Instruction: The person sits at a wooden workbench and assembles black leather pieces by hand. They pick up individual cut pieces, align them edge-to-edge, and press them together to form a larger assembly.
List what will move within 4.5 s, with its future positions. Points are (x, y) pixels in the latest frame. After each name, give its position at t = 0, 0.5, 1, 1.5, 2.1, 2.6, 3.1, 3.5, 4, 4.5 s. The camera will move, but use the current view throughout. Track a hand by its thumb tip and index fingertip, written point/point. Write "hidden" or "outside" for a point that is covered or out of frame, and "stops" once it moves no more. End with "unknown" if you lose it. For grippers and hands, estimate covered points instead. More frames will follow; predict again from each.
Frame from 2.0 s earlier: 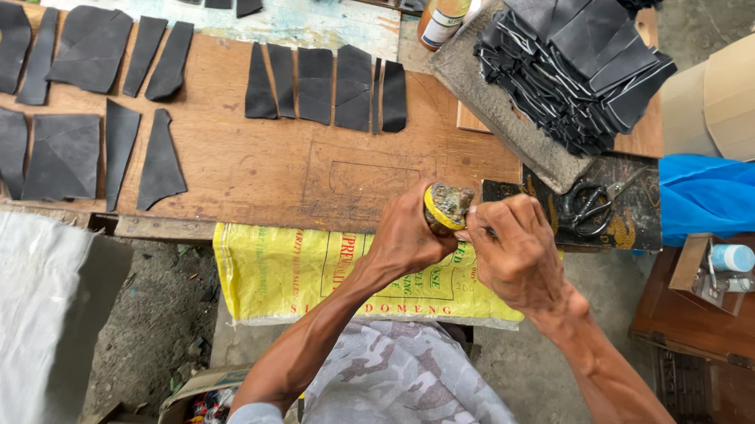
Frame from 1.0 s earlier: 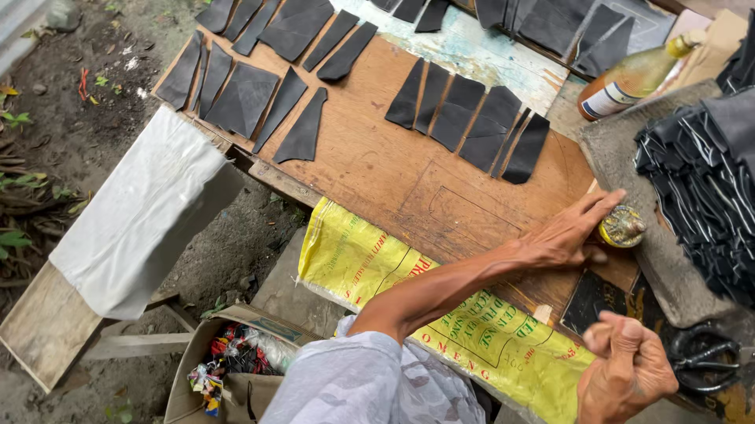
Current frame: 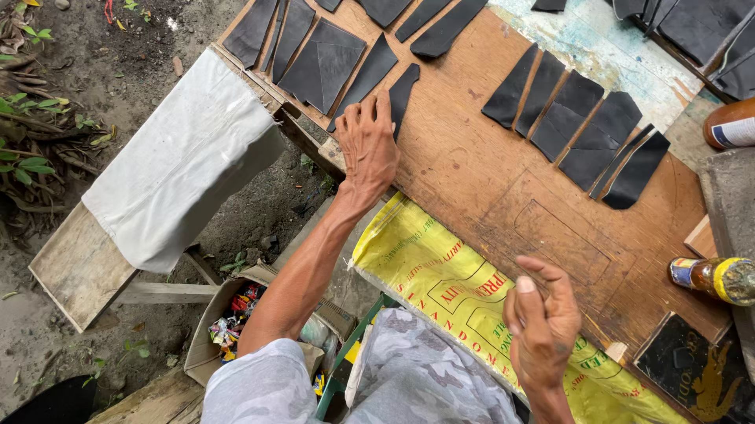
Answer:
tapered black leather piece with knobbed tip: (398, 100) (492, 209) (519, 229) (571, 260) (614, 270) (560, 259) (612, 259) (613, 263) (615, 264) (623, 262)
narrow triangular black leather piece: (369, 73) (369, 73) (408, 72) (539, 214) (585, 240) (552, 217) (577, 224) (588, 229) (589, 229) (598, 227)
left hand: (384, 131)/(383, 94) (431, 144)/(437, 130) (400, 98)/(398, 71) (535, 220)/(528, 241) (592, 263)/(574, 263) (537, 238)/(549, 211) (544, 276)/(569, 235) (551, 284)/(583, 236) (549, 284)/(579, 237) (551, 284)/(590, 232)
right hand: (522, 281)/(524, 255) (479, 225)/(491, 197) (510, 249)/(520, 220) (562, 278)/(610, 250) (651, 309)/(672, 302) (553, 279)/(588, 262) (586, 285)/(617, 255) (585, 285)/(622, 257) (584, 285)/(622, 259) (594, 284)/(631, 259)

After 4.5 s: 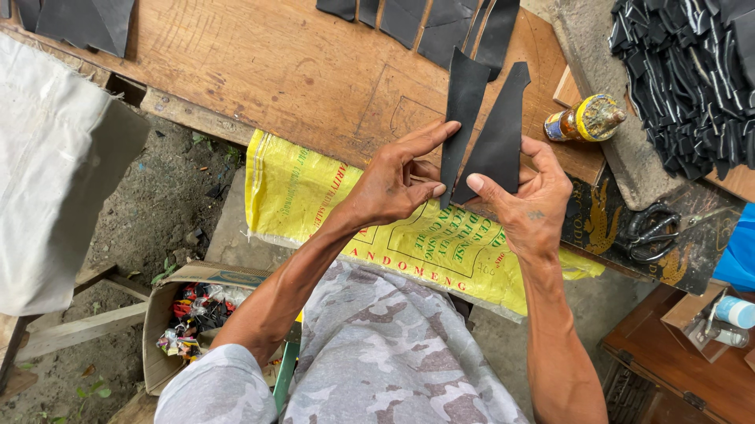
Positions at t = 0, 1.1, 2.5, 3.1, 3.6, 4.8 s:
tapered black leather piece with knobbed tip: (497, 141) (497, 139) (491, 144) (488, 153) (491, 155) (486, 174)
narrow triangular black leather piece: (462, 113) (465, 112) (455, 115) (462, 126) (462, 124) (458, 143)
left hand: (436, 190)/(455, 122) (439, 189)/(457, 120) (440, 183)/(448, 123) (434, 193)/(458, 135) (442, 181)/(456, 139) (449, 211)/(469, 147)
right hand: (471, 176)/(501, 137) (470, 176)/(503, 139) (462, 183)/(500, 139) (461, 195)/(513, 137) (468, 194)/(490, 163) (463, 208)/(481, 167)

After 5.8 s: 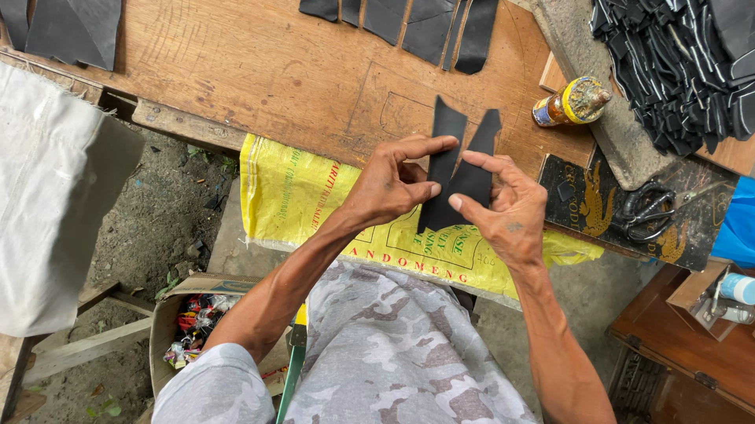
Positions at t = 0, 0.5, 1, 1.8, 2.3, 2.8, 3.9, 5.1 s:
tapered black leather piece with knobbed tip: (474, 173) (474, 177) (471, 184) (467, 190) (470, 185) (468, 188) (464, 209) (461, 211)
narrow triangular black leather piece: (445, 148) (439, 156) (440, 171) (438, 179) (439, 176) (438, 180) (436, 204) (434, 206)
left hand: (435, 192)/(451, 145) (438, 187)/(447, 146) (442, 193)/(453, 158) (439, 199)/(448, 160) (442, 189)/(448, 156) (442, 192)/(452, 159) (451, 173)/(451, 156) (451, 171)/(448, 158)
right hand: (453, 200)/(464, 157) (454, 193)/(463, 159) (459, 195)/(466, 163) (455, 203)/(466, 169) (461, 194)/(473, 162) (460, 195)/(468, 164) (464, 187)/(473, 163) (464, 190)/(472, 166)

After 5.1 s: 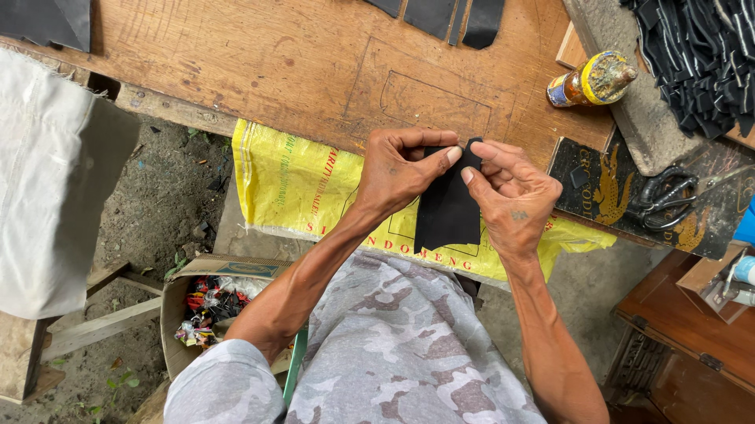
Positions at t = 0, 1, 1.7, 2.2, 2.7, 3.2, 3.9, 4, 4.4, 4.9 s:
tapered black leather piece with knobbed tip: (465, 197) (462, 196) (465, 195) (458, 192) (420, 155) (467, 136) (474, 177) (478, 177) (489, 181) (511, 170)
narrow triangular black leather piece: (436, 191) (434, 191) (435, 185) (431, 176) (394, 147) (446, 126) (454, 160) (461, 156) (472, 161) (492, 142)
wide rectangular black leather panel: (45, 15) (45, 15) (45, 15) (45, 15) (45, 15) outside (368, 142) (376, 138) (403, 152) (423, 153)
left hand: (455, 154)/(452, 139) (454, 150)/(451, 137) (449, 158)/(422, 130) (447, 167)/(424, 135) (391, 135)/(359, 100) outside/(54, 1) (329, 182)/(318, 170) (334, 203)/(325, 192) (401, 200)/(395, 181) (437, 206)/(423, 167)
right hand: (468, 174)/(478, 148) (465, 173)/(475, 147) (461, 165)/(494, 130) (464, 160)/(498, 121) (392, 179)/(399, 153) (448, 165)/(454, 136) (458, 217)/(462, 207) (456, 219)/(456, 215) (461, 214)/(466, 214) (467, 204)/(473, 193)

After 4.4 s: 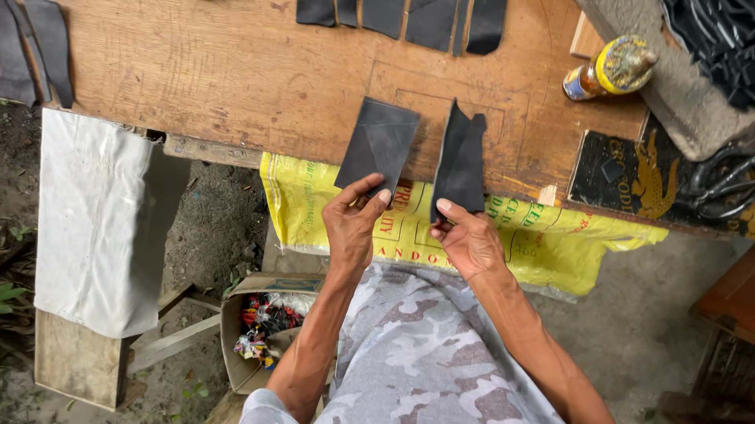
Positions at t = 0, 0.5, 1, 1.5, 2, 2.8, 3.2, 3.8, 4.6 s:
tapered black leather piece with knobbed tip: (468, 168) (483, 155) (474, 154) (471, 156) (472, 157) (471, 160) (467, 174) (477, 183) (474, 184)
narrow triangular black leather piece: (451, 151) (461, 130) (453, 132) (450, 134) (451, 135) (451, 137) (449, 152) (462, 152) (464, 150)
wide rectangular black leather panel: (379, 147) (393, 147) (398, 151) (397, 151) (398, 151) (398, 155) (402, 152) (403, 157) (409, 156)
left hand: (385, 193)/(380, 175) (416, 195)/(402, 160) (419, 198)/(408, 161) (419, 199)/(407, 162) (417, 199)/(406, 163) (424, 196)/(407, 164) stops
right hand: (444, 202)/(450, 201) (443, 192)/(450, 181) (440, 192)/(449, 185) (439, 195)/(448, 188) (438, 196)/(447, 188) (436, 197)/(444, 192) (485, 195)/(497, 173) (442, 186)/(446, 165) (440, 186)/(449, 166)

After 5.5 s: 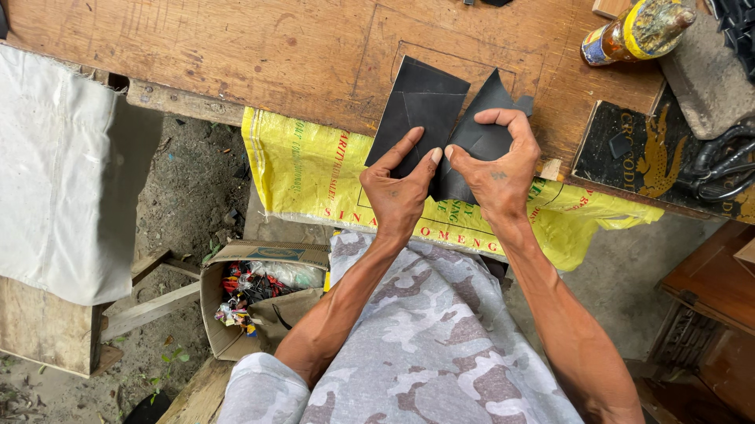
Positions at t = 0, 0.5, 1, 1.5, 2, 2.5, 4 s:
tapered black leather piece with knobbed tip: (490, 145) (489, 143) (480, 163) (484, 160) stops
narrow triangular black leather piece: (475, 122) (470, 123) (458, 142) (458, 144) (458, 145) (461, 143) (465, 147)
wide rectangular black leather panel: (418, 119) (416, 113) (407, 169) stops
left hand: (437, 151)/(421, 126) (413, 160)/(396, 129) (413, 181)/(468, 126) (424, 171)/(432, 141) (430, 171)/(443, 132) (433, 169)/(438, 139) (430, 164)/(451, 134)
right hand: (452, 147)/(479, 123) (440, 147)/(476, 114) (442, 179)/(468, 138) (446, 170)/(466, 134) stops

